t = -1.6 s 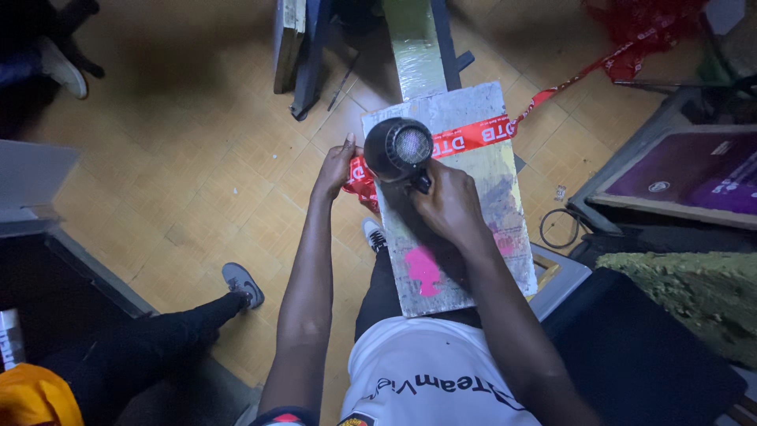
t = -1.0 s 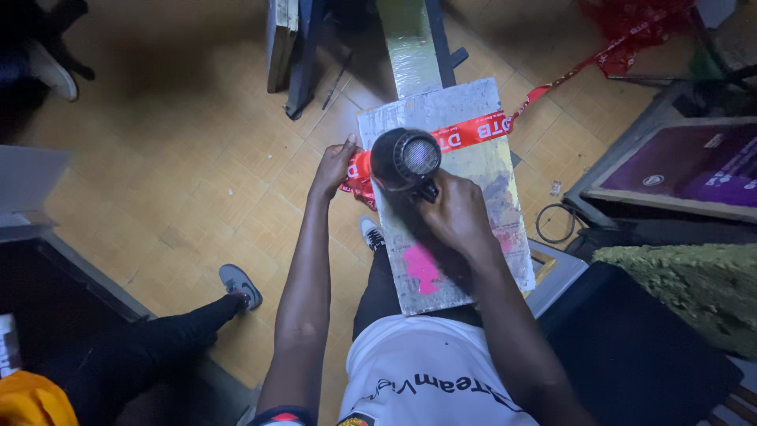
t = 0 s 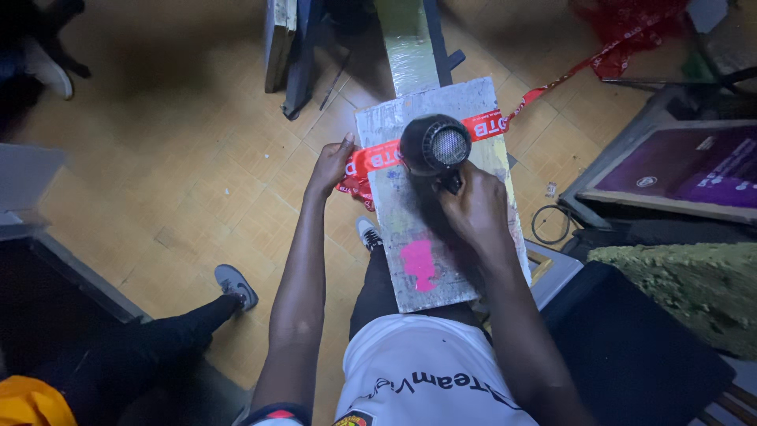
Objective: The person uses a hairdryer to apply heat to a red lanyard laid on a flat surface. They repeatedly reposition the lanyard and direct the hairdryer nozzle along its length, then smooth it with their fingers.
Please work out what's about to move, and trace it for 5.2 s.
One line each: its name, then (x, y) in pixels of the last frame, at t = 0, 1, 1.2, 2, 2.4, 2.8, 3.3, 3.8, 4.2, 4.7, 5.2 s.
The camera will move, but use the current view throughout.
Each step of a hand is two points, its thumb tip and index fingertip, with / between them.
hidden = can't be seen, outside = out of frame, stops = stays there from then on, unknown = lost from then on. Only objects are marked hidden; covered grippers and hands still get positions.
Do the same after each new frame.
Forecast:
black hairdryer: (434, 147) (462, 199) (460, 208) (470, 217) stops
red printed lanyard: (390, 154) (433, 141) (435, 142) (419, 152) (414, 159) (423, 157) (424, 161) (429, 152) stops
left hand: (354, 135)/(363, 158) (369, 165)/(364, 163) (369, 166)/(364, 161) (361, 164)/(359, 160) (376, 164)/(373, 143) (386, 164)/(390, 160) (361, 161)/(361, 164) (363, 160)/(364, 154) (357, 158)/(359, 152) (358, 156)/(359, 156) (363, 156)/(363, 158)
right hand: (443, 186)/(453, 184) (441, 234)/(447, 244) (450, 241)/(463, 243) (467, 135)/(471, 134) (451, 148)/(447, 142) (461, 150)/(459, 147) (485, 146)/(478, 143) (501, 130)/(493, 121) (506, 127)/(497, 116) (516, 127)/(514, 121) (513, 183)/(519, 211)

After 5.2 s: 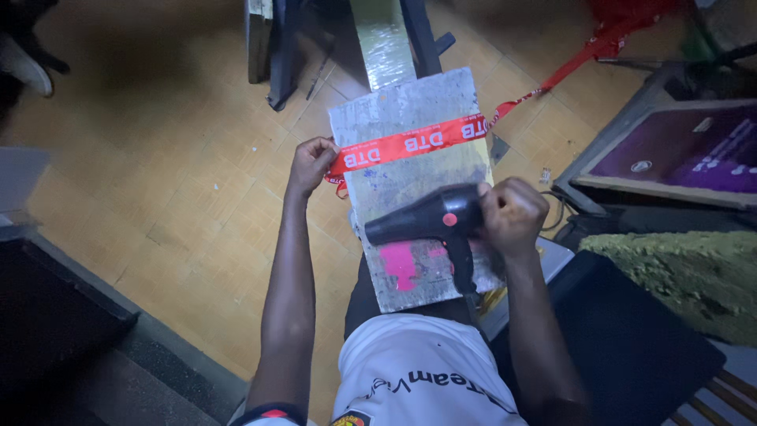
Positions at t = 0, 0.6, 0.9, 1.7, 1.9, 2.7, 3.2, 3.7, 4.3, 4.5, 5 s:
black hairdryer: (441, 217) (442, 210) (434, 202) (395, 150) (387, 160) (379, 163) (377, 163) (376, 158) (440, 146) (439, 148) (474, 148)
red printed lanyard: (412, 143) (411, 136) (408, 139) (452, 130) (449, 132) (443, 132) (443, 132) (441, 133) (383, 148) (386, 148) (406, 142)
right hand: (481, 180)/(490, 208) (440, 240)/(467, 233) (437, 233)/(447, 236) (383, 192)/(398, 178) (397, 192)/(401, 196) (396, 195)/(399, 201) (392, 201)/(401, 204) (394, 194)/(401, 197) (440, 185)/(450, 188) (450, 178)/(453, 187) (471, 186)/(481, 189)

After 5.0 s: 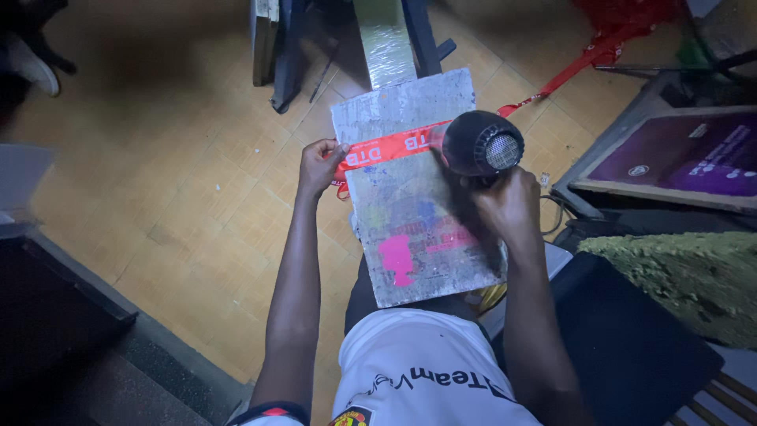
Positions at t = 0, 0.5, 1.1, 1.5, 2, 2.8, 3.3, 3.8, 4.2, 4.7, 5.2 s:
black hairdryer: (480, 146) (483, 142) (488, 148) (485, 145) (485, 156) (482, 153) (473, 143) (419, 153) (385, 168) (400, 156) (490, 152)
red printed lanyard: (412, 142) (410, 144) (412, 144) (409, 145) (407, 148) (404, 147) (410, 147) (463, 130) (427, 138) (369, 158) (412, 145)
left hand: (350, 146)/(346, 151) (348, 146)/(344, 150) (340, 148)/(344, 152) (344, 156)/(347, 154) (339, 156)/(342, 156) (343, 157)/(346, 155) (349, 157)/(352, 156) (353, 156)/(355, 155) (332, 158)/(345, 154) (336, 159)/(347, 156) (344, 160)/(349, 157)
right hand: (477, 183)/(487, 186) (479, 179)/(491, 179) (481, 182)/(495, 189) (480, 175)/(492, 182) (470, 189)/(480, 179) (474, 180)/(485, 181) (474, 177)/(486, 181) (430, 186)/(434, 191) (407, 206)/(409, 210) (412, 198)/(418, 199) (476, 186)/(484, 187)

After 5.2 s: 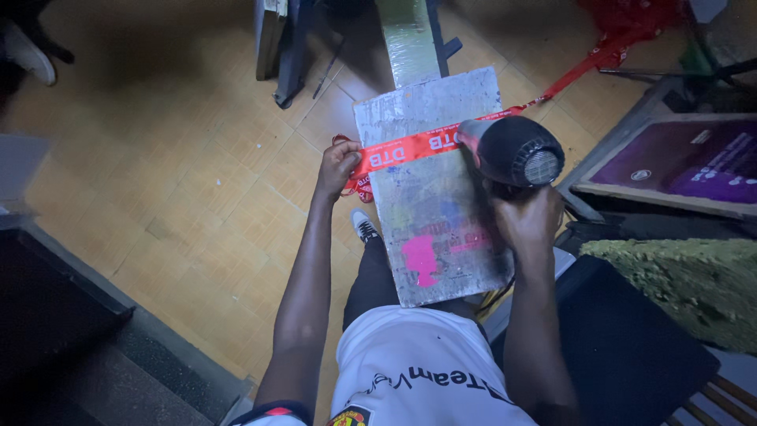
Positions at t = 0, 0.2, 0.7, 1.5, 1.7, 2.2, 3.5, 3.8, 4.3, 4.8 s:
black hairdryer: (517, 151) (530, 156) (498, 145) (471, 201) (470, 207) (463, 213) stops
red printed lanyard: (431, 142) (433, 141) (418, 143) (432, 141) (430, 142) (422, 143) (405, 149) (425, 146) (429, 143) (430, 140)
left hand: (360, 156)/(365, 153) (360, 154)/(365, 152) (359, 156)/(366, 151) (360, 155)/(364, 150) (362, 156)/(361, 154) (351, 153)/(346, 152) (370, 156)/(376, 152) (342, 156)/(346, 154) (338, 159)/(344, 157) (348, 161)/(349, 163)
right hand: (502, 186)/(509, 186) (507, 186)/(519, 182) (482, 177)/(493, 171) (452, 229)/(458, 218) (451, 231)/(457, 232) (476, 212)/(471, 214) (433, 139)/(436, 134) (509, 117)/(498, 113) (513, 113)/(506, 110) (507, 103)/(506, 100)

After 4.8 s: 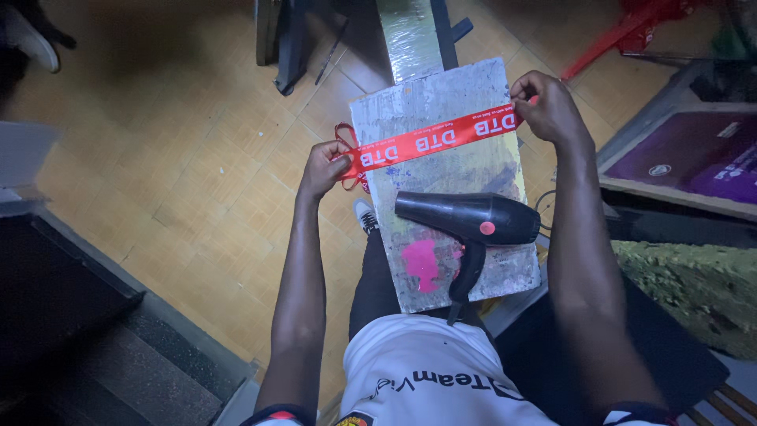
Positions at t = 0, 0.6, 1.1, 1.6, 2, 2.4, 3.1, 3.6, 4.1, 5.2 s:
black hairdryer: (475, 221) (475, 221) (475, 221) (475, 221) (475, 221) (462, 221) (452, 194) (388, 157) (381, 159) (399, 161)
red printed lanyard: (434, 138) (428, 137) (426, 137) (429, 138) (421, 136) (423, 131) (417, 133) (454, 128) (454, 126) (367, 147)
left hand: (348, 159)/(350, 162) (345, 151)/(344, 157) (349, 152)/(348, 154) (354, 153)/(355, 151) (347, 151)/(347, 151) (349, 147)/(348, 147) (340, 149)/(340, 149) stops
right hand: (517, 100)/(517, 96) (509, 96)/(512, 93) (502, 111)/(505, 102) (531, 111)/(528, 105) (463, 250)/(474, 268) (452, 256)/(462, 249) (433, 220)/(444, 238) (391, 194)/(408, 193) (399, 201)/(405, 198) (409, 204)/(420, 204)

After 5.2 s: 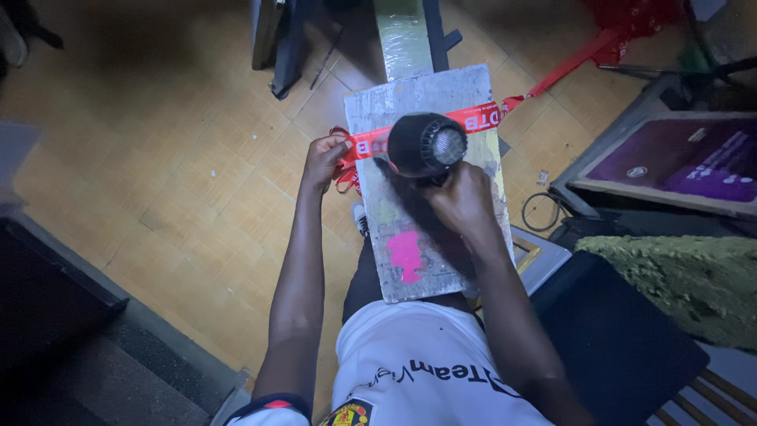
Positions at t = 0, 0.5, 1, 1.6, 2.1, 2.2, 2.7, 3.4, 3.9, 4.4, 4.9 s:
black hairdryer: (425, 147) (435, 132) (450, 142) (496, 138) (465, 130) (483, 126) (460, 144) (566, 131) (525, 130) (464, 141) (497, 128)
red printed lanyard: (378, 142) (385, 142) (394, 136) (421, 131) (398, 139) (414, 134) (397, 139) (425, 131) (422, 132) (392, 139) (407, 133)
left hand: (354, 142)/(352, 147) (356, 142)/(353, 148) (359, 141)/(355, 146) (358, 142)/(354, 146) (358, 143)/(355, 147) (359, 143)/(356, 147) (357, 143)/(354, 148) (356, 143)/(353, 149) (358, 142)/(354, 147) (358, 141)/(355, 147) (333, 143)/(332, 149)
right hand: (430, 189)/(438, 191) (447, 170)/(448, 173) (454, 183)/(460, 181) (504, 172)/(506, 175) (469, 168)/(471, 165) (487, 163)/(491, 162) (477, 178)/(475, 182) (532, 171)/(534, 176) (520, 166)/(531, 170) (467, 181)/(474, 183) (491, 168)/(499, 168)

